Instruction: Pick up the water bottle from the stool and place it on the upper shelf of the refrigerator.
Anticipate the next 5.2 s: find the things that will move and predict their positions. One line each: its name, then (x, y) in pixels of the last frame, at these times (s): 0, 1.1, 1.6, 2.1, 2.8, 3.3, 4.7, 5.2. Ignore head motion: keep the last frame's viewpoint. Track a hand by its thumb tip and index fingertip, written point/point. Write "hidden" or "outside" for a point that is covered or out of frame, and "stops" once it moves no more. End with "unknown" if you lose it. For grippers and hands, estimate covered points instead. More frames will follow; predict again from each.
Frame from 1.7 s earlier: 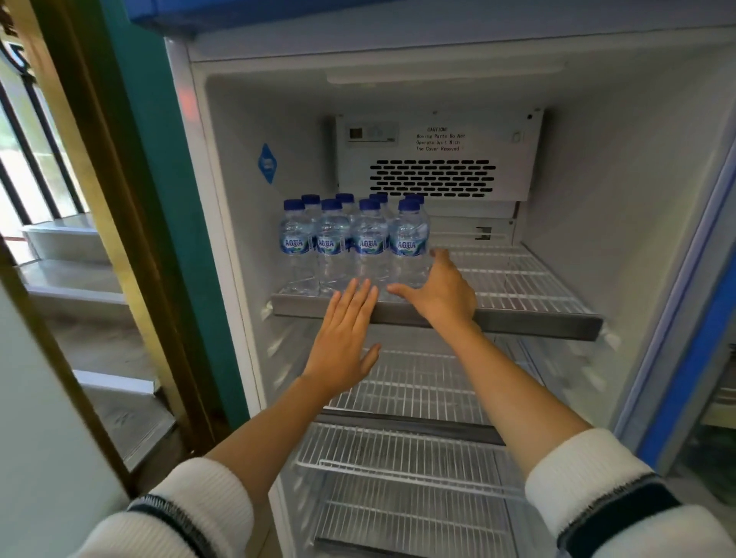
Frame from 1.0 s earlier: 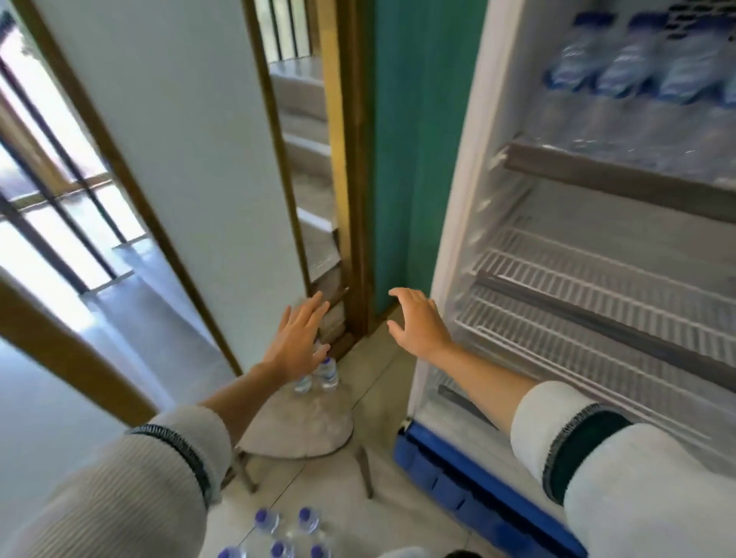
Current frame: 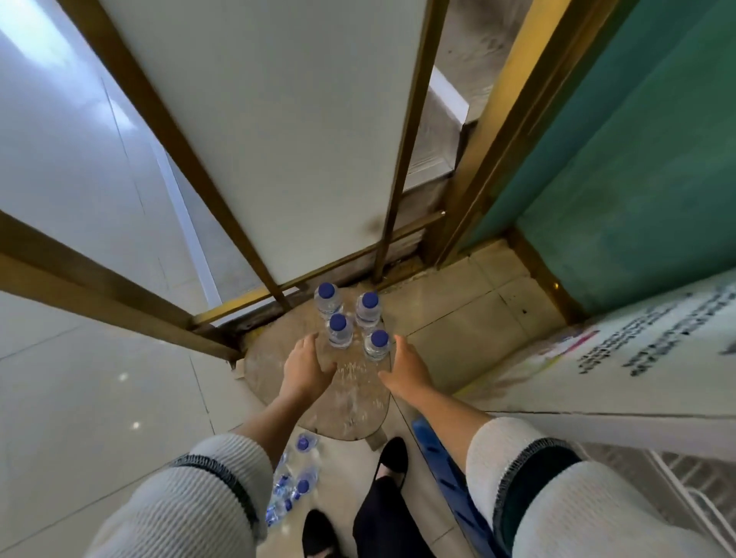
small blue-capped water bottle: (339, 330) (314, 373) (376, 347) hidden hidden hidden hidden hidden
small blue-capped water bottle: (377, 344) (404, 383) (570, 481) hidden hidden hidden hidden hidden
left hand: (338, 360)/(319, 329) (329, 390)/(298, 359) (413, 448)/(347, 340) unknown
right hand: (382, 370)/(394, 335) (378, 392)/(415, 371) (524, 489)/(640, 436) unknown

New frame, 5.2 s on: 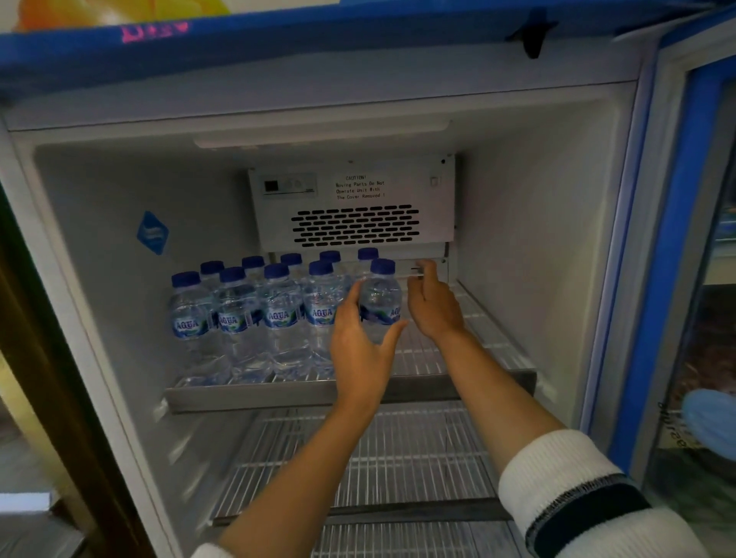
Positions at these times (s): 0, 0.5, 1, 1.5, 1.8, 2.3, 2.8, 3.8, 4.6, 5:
small blue-capped water bottle: (381, 307) (372, 313) (372, 313) (375, 311) (367, 315) (374, 313) (368, 313) stops
left hand: (406, 318)/(357, 279) (387, 348)/(350, 305) (355, 416)/(334, 355) (350, 421)/(336, 363) (348, 417)/(334, 366) (345, 416)/(333, 364) (347, 421)/(334, 365) outside/(31, 538) outside outside
right hand: (414, 276)/(415, 263) (412, 283)/(409, 267) (345, 354)/(385, 318) (346, 353)/(390, 314) (354, 356)/(384, 315) (360, 350)/(397, 312) (366, 350)/(387, 316) outside/(125, 492) outside outside

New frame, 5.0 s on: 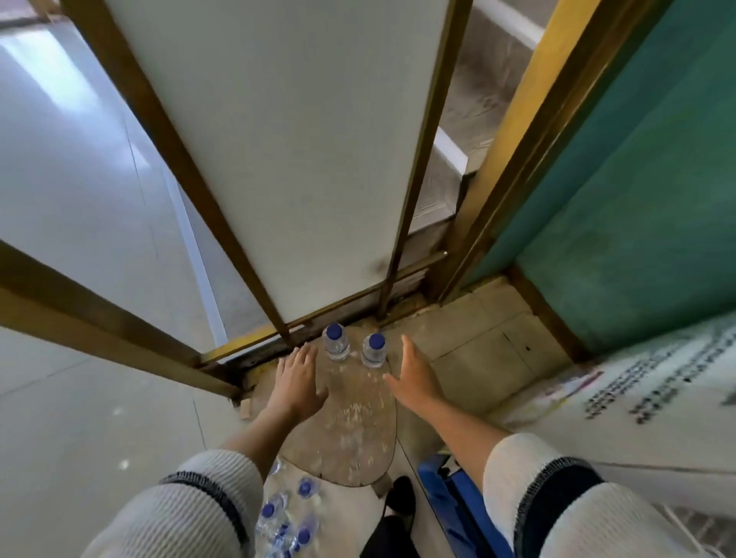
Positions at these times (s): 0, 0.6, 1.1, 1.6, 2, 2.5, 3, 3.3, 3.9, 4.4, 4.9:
small blue-capped water bottle: (336, 341) (335, 341) (332, 365) (475, 400) hidden hidden hidden hidden hidden hidden hidden
small blue-capped water bottle: (374, 350) (374, 349) (410, 394) (648, 515) hidden hidden hidden hidden hidden hidden hidden
left hand: (331, 383)/(315, 338) (349, 346)/(334, 330) (352, 377)/(323, 342) (538, 452)/(491, 320) unknown
right hand: (383, 371)/(404, 332) (360, 359)/(372, 338) (388, 399)/(417, 375) (599, 492)/(693, 437) unknown

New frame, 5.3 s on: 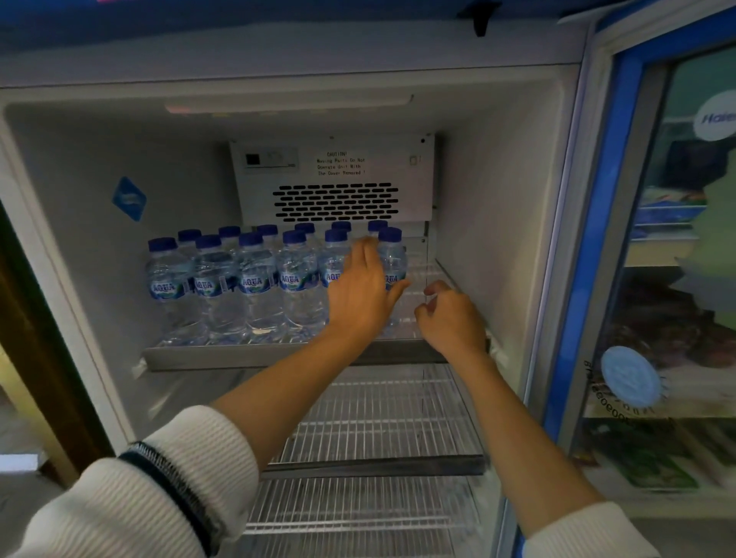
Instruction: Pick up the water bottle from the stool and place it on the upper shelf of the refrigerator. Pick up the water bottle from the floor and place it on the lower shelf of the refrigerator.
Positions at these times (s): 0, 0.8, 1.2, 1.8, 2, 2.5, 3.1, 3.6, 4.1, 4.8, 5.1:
left hand: (408, 279)/(374, 241) (368, 364)/(348, 317) (303, 385)/(297, 337) outside outside unknown
right hand: (421, 302)/(425, 288) (365, 319)/(395, 293) (346, 329)/(370, 294) outside/(33, 554) outside outside unknown

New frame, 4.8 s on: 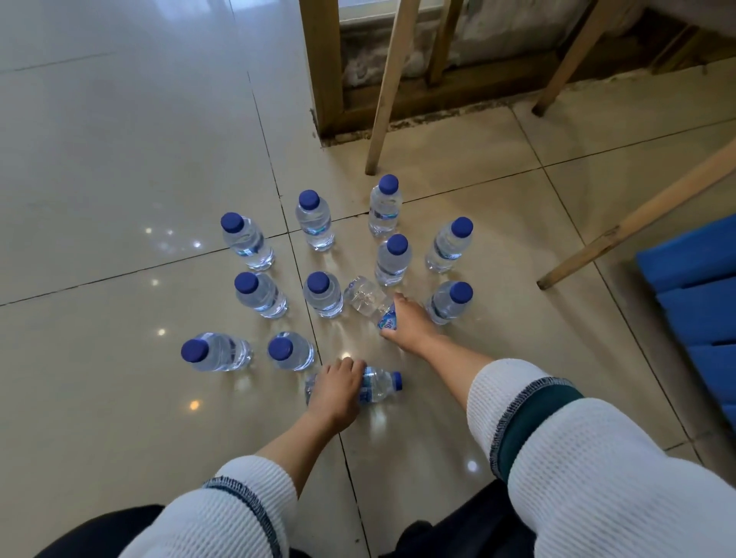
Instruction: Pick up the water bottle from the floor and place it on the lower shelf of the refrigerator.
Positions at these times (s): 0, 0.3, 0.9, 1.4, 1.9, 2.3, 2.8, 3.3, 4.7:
small blue-capped water bottle: (361, 384) (340, 391) hidden hidden hidden hidden hidden hidden hidden
left hand: (357, 397)/(363, 365) (343, 421)/(337, 386) unknown

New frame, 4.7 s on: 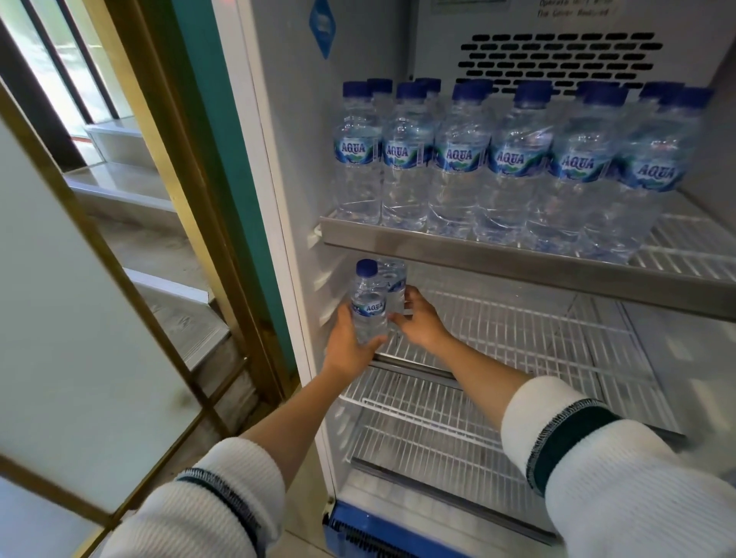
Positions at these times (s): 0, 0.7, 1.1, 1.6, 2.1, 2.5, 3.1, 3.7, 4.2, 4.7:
left hand: (387, 336)/(355, 296) (386, 339)/(360, 298) (384, 342)/(363, 298) (384, 340)/(359, 301) (373, 381)/(344, 333) (299, 517)/(268, 459) outside outside outside outside
right hand: (386, 313)/(396, 289) (383, 312)/(397, 287) (384, 310)/(397, 285) (383, 310)/(396, 288) (402, 348)/(416, 310) (343, 456)/(341, 399) outside outside outside outside

